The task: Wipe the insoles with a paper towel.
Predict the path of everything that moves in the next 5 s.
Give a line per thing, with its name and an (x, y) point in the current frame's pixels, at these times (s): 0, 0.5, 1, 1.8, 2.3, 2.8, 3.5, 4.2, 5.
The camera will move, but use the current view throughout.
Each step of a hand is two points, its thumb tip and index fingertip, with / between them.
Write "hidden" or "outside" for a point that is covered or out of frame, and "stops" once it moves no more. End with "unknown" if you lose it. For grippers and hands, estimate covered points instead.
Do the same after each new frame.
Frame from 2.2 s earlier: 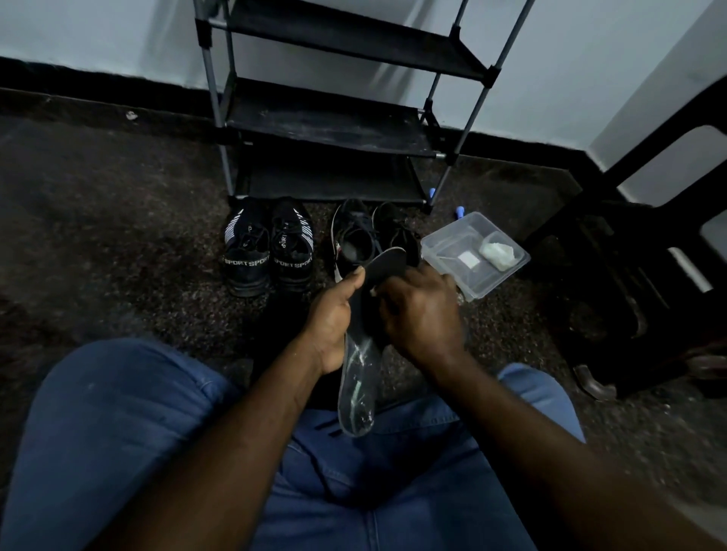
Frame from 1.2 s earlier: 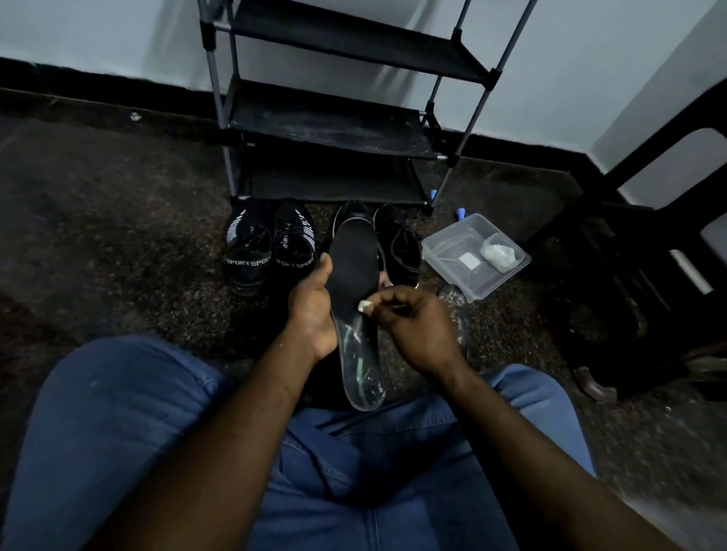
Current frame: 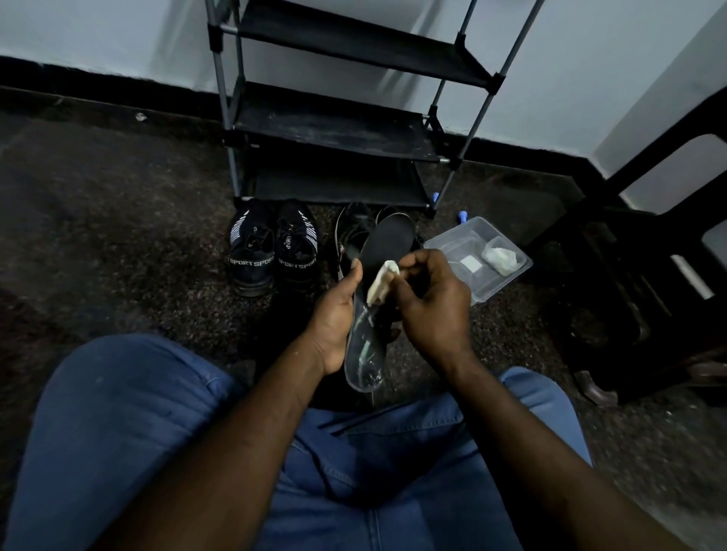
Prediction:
black insole: (370, 304) (373, 298) (373, 302) (368, 299) (362, 296) (362, 290) (367, 289) (370, 292) (378, 275)
small folded paper towel: (382, 282) (394, 279) (380, 285) (353, 320) (347, 321) (352, 312) (359, 301) (384, 303) (387, 296)
right hand: (394, 275)/(402, 266) (402, 273)/(402, 268) (395, 290)/(391, 283) (365, 324)/(358, 318) (360, 322)/(353, 321) (358, 315)/(357, 316) (368, 304)/(369, 305) (391, 306)/(392, 303) (395, 297)/(393, 296)

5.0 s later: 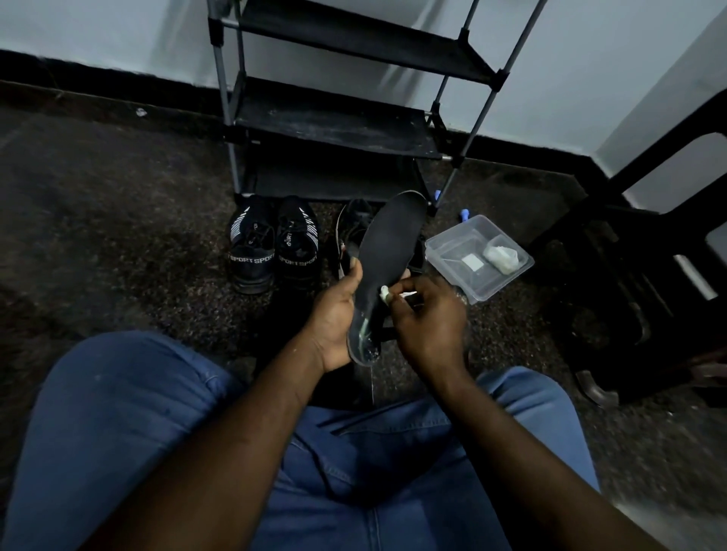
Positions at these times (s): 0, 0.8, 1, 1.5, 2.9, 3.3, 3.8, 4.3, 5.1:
small folded paper towel: (387, 294) (372, 293) (378, 282) hidden (385, 276) (378, 276) (384, 277) (389, 278) (392, 280)
left hand: (361, 264)/(404, 283) (356, 264)/(396, 276) (359, 269)/(401, 280) (357, 265)/(391, 282) (358, 267)/(387, 281) stops
right hand: (395, 295)/(393, 294) (383, 293)/(383, 297) (389, 284)/(389, 285) (369, 303)/(369, 309) (397, 277)/(396, 280) (391, 277)/(392, 280) (368, 302)/(373, 306) (402, 280)/(400, 282) (399, 279)/(400, 272)

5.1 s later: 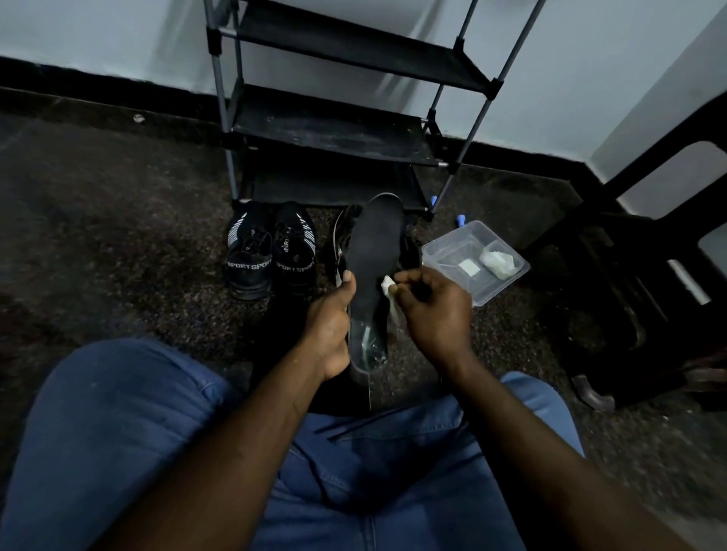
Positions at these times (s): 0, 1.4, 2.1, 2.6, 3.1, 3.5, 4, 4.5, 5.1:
black insole: (370, 278) (383, 265) stops
small folded paper towel: (389, 287) (376, 282) (387, 280) (375, 296) (401, 274) (391, 297) (389, 279) (384, 282) (364, 300)
left hand: (354, 275)/(381, 290) (363, 280)/(389, 287) (367, 283)/(383, 297) (360, 278)/(388, 288) (366, 276)/(393, 290) (363, 276)/(385, 290) (355, 277)/(387, 288) (361, 277)/(384, 288) (354, 279)/(386, 286)
right hand: (396, 286)/(397, 279) (381, 293)/(384, 290) (401, 291)/(403, 292) (385, 299)/(393, 308) (410, 272)/(410, 272) (408, 286)/(411, 281) (392, 280)/(400, 274) (395, 292)/(388, 278) (372, 310)/(364, 304)

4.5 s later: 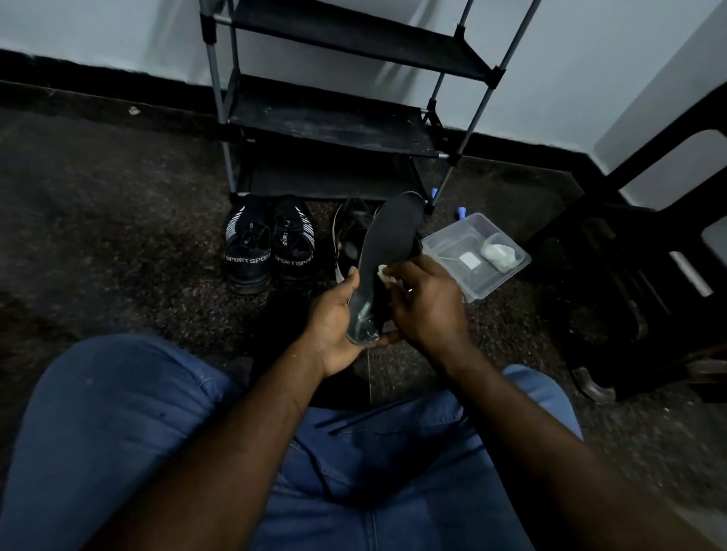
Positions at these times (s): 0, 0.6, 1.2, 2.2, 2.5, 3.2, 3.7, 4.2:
small folded paper towel: (385, 275) (364, 293) (387, 265) (386, 275) (384, 278) (380, 273) (351, 296) (381, 274)
right hand: (396, 285)/(389, 271) (372, 303)/(365, 297) (396, 269)/(393, 268) (392, 287)/(386, 275) (397, 287)/(391, 279) (390, 280)/(388, 277) (362, 308)/(358, 301) (392, 280)/(392, 278)

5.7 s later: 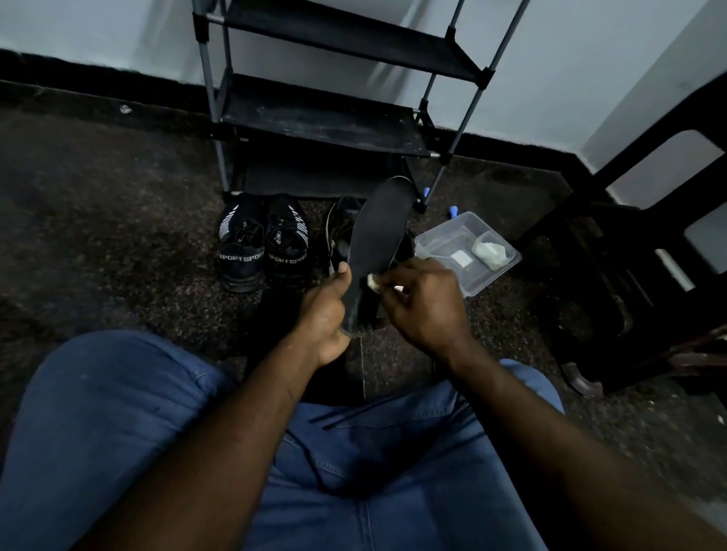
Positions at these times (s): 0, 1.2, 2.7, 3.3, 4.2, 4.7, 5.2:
black insole: (371, 252) (376, 256) (363, 243) (370, 247) (363, 244) (359, 243) (359, 251)
small folded paper towel: (374, 282) (374, 276) (365, 288) (356, 278) (365, 276) (357, 281) (343, 294)
left hand: (343, 278)/(367, 284) (347, 268)/(366, 272) (345, 262)/(374, 264) (350, 264)/(379, 269) (340, 264)/(369, 270) (339, 261)/(363, 269) (338, 262)/(360, 270)
right hand: (382, 284)/(378, 281) (385, 285)/(380, 279) (371, 279)/(378, 277) (367, 290)/(368, 289) (374, 279)/(376, 287) (365, 284)/(371, 292) (353, 303)/(358, 308)

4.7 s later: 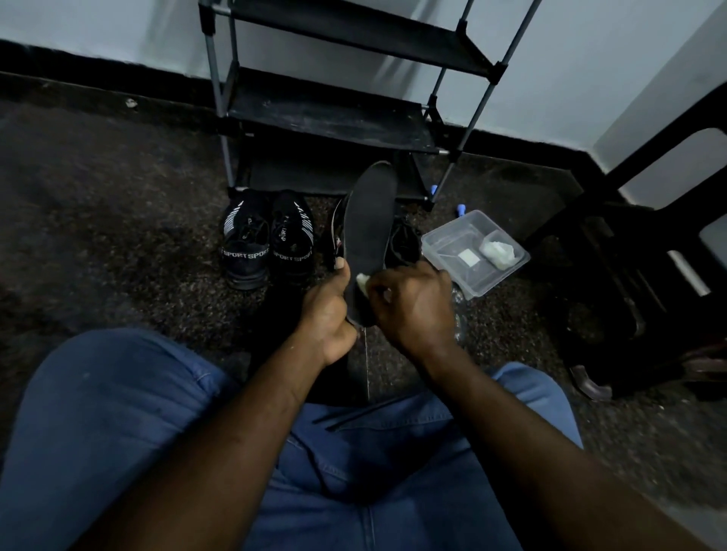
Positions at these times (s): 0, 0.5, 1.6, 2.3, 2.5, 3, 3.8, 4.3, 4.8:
black insole: (366, 242) (366, 251) (369, 245) (367, 248) (373, 248) (381, 238) (379, 252) (371, 254) (372, 249)
small folded paper towel: (363, 282) (350, 295) (371, 277) (398, 283) (382, 291) (369, 292) (377, 271) (352, 311) (355, 292)
left hand: (346, 261)/(370, 268) (344, 262)/(367, 270) (348, 266)/(371, 272) (348, 262)/(359, 266) (353, 263)/(369, 270) (353, 259)/(391, 264) (356, 266)/(389, 271) (343, 261)/(382, 271) (347, 262)/(383, 273)
right hand: (372, 285)/(378, 292) (360, 304)/(364, 309) (379, 282)/(383, 288) (411, 289)/(405, 287) (390, 292)/(391, 288) (375, 298)/(373, 287) (381, 270)/(389, 278) (360, 316)/(356, 313) (363, 299)/(361, 305)

